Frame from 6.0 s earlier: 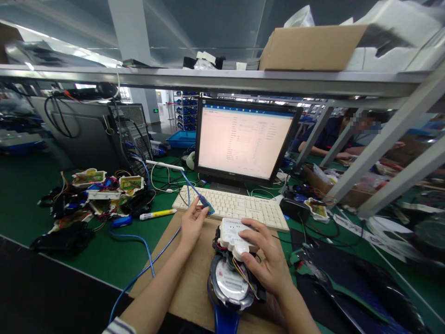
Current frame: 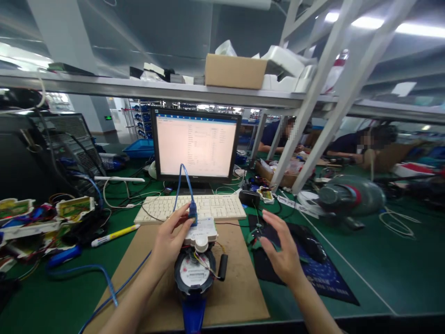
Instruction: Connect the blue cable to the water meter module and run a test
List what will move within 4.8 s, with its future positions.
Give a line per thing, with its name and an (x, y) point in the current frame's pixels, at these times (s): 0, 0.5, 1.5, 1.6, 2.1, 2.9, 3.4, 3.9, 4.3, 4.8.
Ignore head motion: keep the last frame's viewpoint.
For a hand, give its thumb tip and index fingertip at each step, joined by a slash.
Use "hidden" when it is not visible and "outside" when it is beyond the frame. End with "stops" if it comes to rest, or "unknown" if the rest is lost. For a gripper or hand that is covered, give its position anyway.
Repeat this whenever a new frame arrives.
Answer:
black computer mouse: (313, 248) (309, 239) (306, 239) (306, 239) (305, 237) (305, 238) (306, 238) stops
right hand: (266, 236)/(264, 216) (297, 238)/(296, 225) stops

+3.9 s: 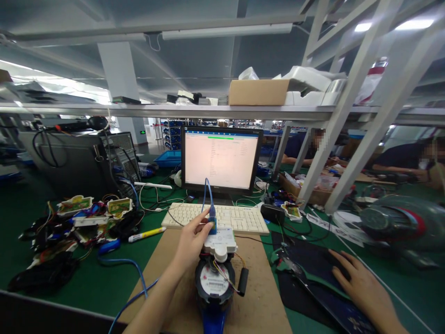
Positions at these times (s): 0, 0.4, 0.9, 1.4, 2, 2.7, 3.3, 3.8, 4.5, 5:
left hand: (212, 224)/(210, 211) (213, 225)/(212, 217) (212, 226)/(212, 218) (211, 229)/(212, 220) stops

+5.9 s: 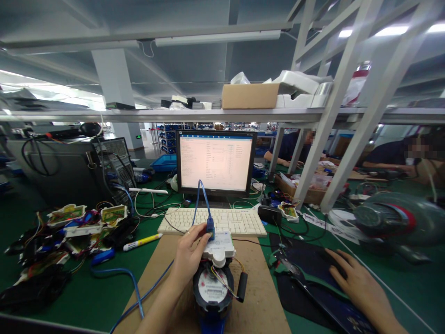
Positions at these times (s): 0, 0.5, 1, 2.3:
blue cable with connector: (210, 225) (210, 225) (209, 225) (171, 273)
black computer mouse: (343, 271) (343, 271) (343, 271) (348, 285)
left hand: (208, 235)/(210, 226) (208, 235)/(209, 227) (208, 236)/(209, 227) (168, 285)/(167, 274)
right hand: (331, 264)/(326, 250) (331, 263)/(327, 250) (331, 263)/(326, 250) (223, 290)/(220, 286)

